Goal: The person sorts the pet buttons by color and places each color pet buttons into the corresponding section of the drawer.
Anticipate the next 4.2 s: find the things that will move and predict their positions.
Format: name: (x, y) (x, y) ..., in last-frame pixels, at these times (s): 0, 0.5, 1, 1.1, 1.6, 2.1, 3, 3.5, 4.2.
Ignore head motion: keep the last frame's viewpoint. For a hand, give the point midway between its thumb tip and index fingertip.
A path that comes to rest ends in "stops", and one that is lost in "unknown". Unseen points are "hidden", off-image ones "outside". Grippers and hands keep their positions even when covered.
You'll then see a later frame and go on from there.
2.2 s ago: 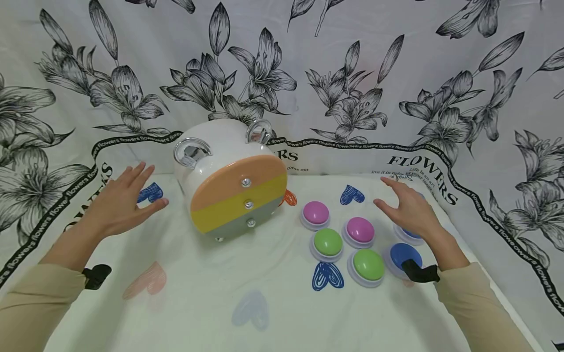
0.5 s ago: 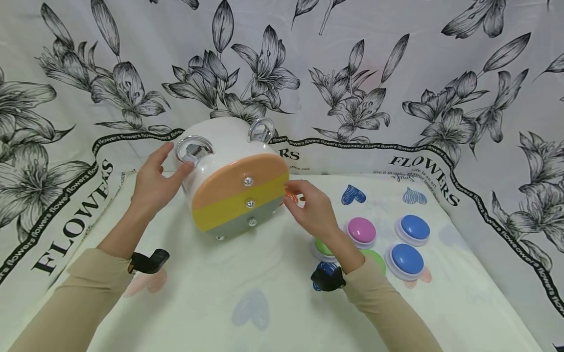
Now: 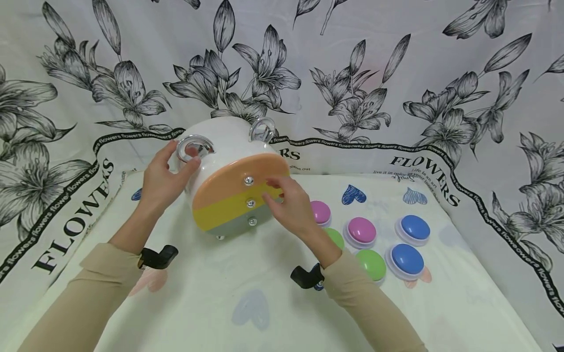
orange drawer with silver knob: (240, 176) (240, 176) (238, 177) (238, 177) (237, 178) (241, 181) (245, 190) (248, 194) (251, 198)
right hand: (258, 188) (244, 185) (239, 182) (239, 181) (241, 181) (246, 186) (256, 200) (260, 207) (266, 217)

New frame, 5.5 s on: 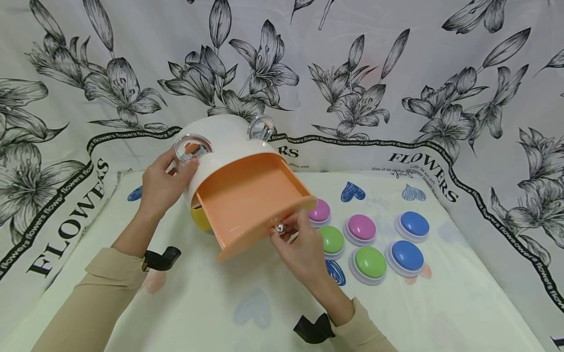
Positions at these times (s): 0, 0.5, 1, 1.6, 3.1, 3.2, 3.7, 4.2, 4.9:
green pet button: (369, 263) (369, 263) (369, 263) (369, 263) (368, 262) (368, 261) (366, 250) (363, 233) (354, 208)
right hand: (273, 229) (276, 231) (312, 226) (354, 236) (362, 260) (362, 259) (361, 249) (356, 232) (349, 206)

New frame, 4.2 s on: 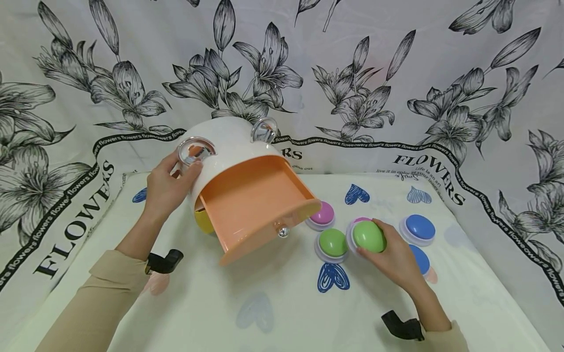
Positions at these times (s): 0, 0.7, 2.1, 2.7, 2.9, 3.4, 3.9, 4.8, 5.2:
green pet button: (368, 237) (359, 212) (310, 171) (271, 176) (258, 182) (236, 198) (229, 204) stops
right hand: (360, 235) (354, 209) (301, 169) (263, 175) (249, 182) (227, 199) (218, 205) stops

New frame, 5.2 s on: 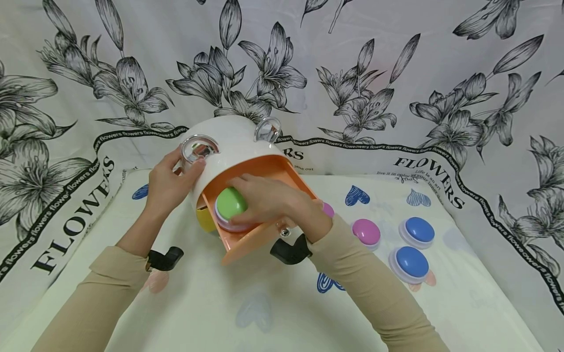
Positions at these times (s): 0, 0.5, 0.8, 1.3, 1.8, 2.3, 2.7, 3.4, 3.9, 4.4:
right hand: (219, 206) (223, 200) (239, 189) (279, 175) (313, 179) (332, 195) (334, 216) (328, 238) (329, 244) (328, 245)

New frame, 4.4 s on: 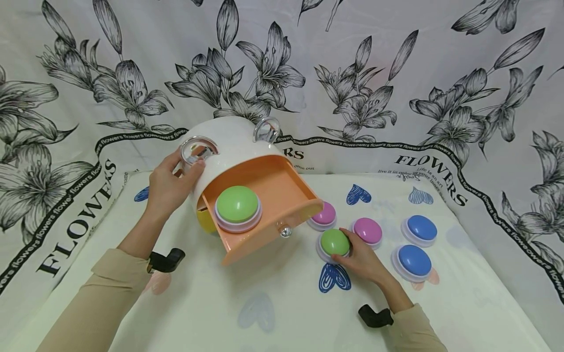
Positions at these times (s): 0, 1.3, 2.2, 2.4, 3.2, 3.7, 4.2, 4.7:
green pet button: (334, 243) (343, 223) (343, 188) (340, 182) (317, 169) (298, 173) (285, 179) (278, 182)
right hand: (329, 245) (340, 222) (341, 187) (339, 181) (313, 168) (294, 172) (281, 177) (273, 181)

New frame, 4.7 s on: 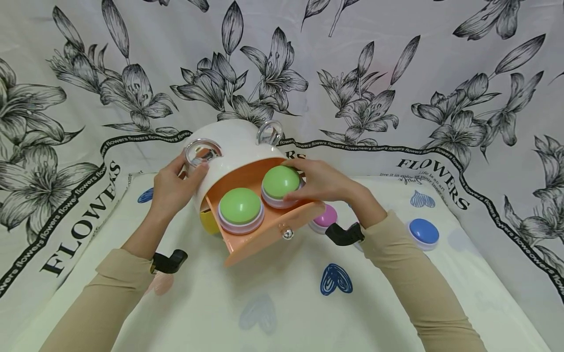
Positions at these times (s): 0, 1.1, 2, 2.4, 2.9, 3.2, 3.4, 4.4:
right hand: (276, 183) (273, 186) (277, 174) (289, 177) (306, 192) (309, 206) (309, 213) (280, 236)

